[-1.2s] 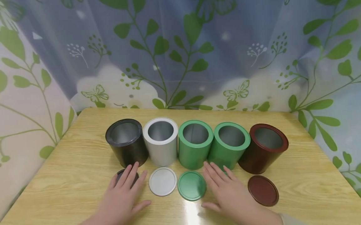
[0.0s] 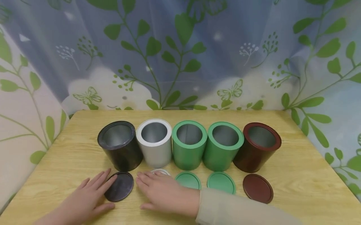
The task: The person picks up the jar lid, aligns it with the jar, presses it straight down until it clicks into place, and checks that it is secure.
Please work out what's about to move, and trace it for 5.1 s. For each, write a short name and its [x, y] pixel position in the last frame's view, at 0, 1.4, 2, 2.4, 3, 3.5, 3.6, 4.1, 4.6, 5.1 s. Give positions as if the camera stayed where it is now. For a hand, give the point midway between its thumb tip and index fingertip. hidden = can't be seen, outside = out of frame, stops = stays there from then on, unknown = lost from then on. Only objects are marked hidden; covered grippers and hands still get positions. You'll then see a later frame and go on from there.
black round jar lid: [119, 186] [119, 185] [118, 178] [116, 172] [115, 156] [117, 149] [117, 148] [118, 143] [119, 138] [119, 136]
left hand: [121, 186] [122, 189] [121, 184] [118, 179] [118, 164] [120, 155] [121, 154] [122, 149] [121, 144] [121, 140]
right hand: [141, 188] [130, 184] [129, 177] [128, 171] [127, 157] [128, 150] [128, 149] [127, 145] [126, 139] [125, 138]

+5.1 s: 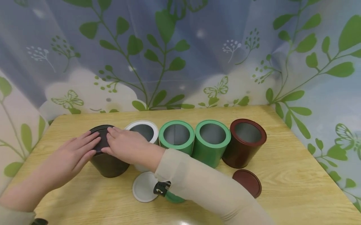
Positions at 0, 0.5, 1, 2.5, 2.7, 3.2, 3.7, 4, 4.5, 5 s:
right hand: [109, 141] [110, 141] [110, 141] [110, 142] [110, 141] [110, 141] [111, 141] [111, 142] [111, 143] [116, 150]

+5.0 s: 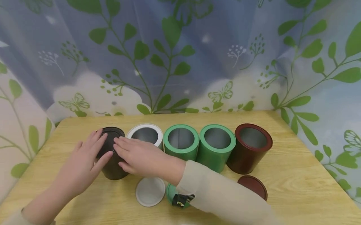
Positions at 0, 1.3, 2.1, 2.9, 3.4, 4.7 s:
white round jar lid: [151, 191] [150, 191] [149, 191] [148, 186] [146, 173] [144, 152]
left hand: [114, 142] [149, 192] [152, 193] [149, 190] [147, 178] [145, 156]
right hand: [121, 152] [157, 190] [157, 190] [158, 186] [158, 174] [153, 153]

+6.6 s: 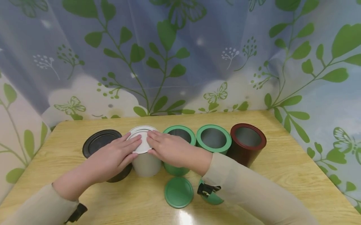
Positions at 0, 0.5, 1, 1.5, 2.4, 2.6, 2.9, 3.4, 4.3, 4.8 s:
left hand: [143, 146] [143, 144] [144, 142] [146, 140] [147, 141] unknown

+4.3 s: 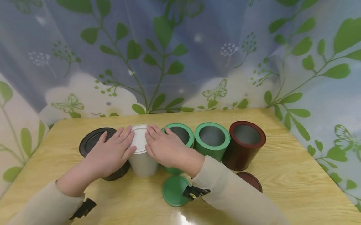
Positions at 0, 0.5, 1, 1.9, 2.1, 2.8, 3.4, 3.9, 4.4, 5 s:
left hand: [138, 139] [138, 138] [145, 137] [141, 138] [142, 138] [139, 138] [138, 138] [141, 138] [148, 151] [162, 183]
right hand: [148, 138] [148, 138] [146, 139] [149, 143] [149, 143] [149, 143] [148, 143] [147, 148] [154, 160] [177, 184]

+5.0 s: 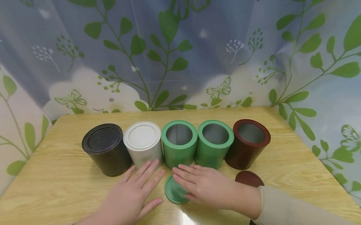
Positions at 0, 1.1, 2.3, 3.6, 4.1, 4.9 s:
green round jar lid: [179, 188] [179, 188] [179, 164] [178, 139] [178, 135] [178, 134]
left hand: [165, 181] [177, 191] [177, 169] [179, 143] unknown
right hand: [180, 182] [184, 188] [188, 167] [184, 143] [184, 139] [182, 135]

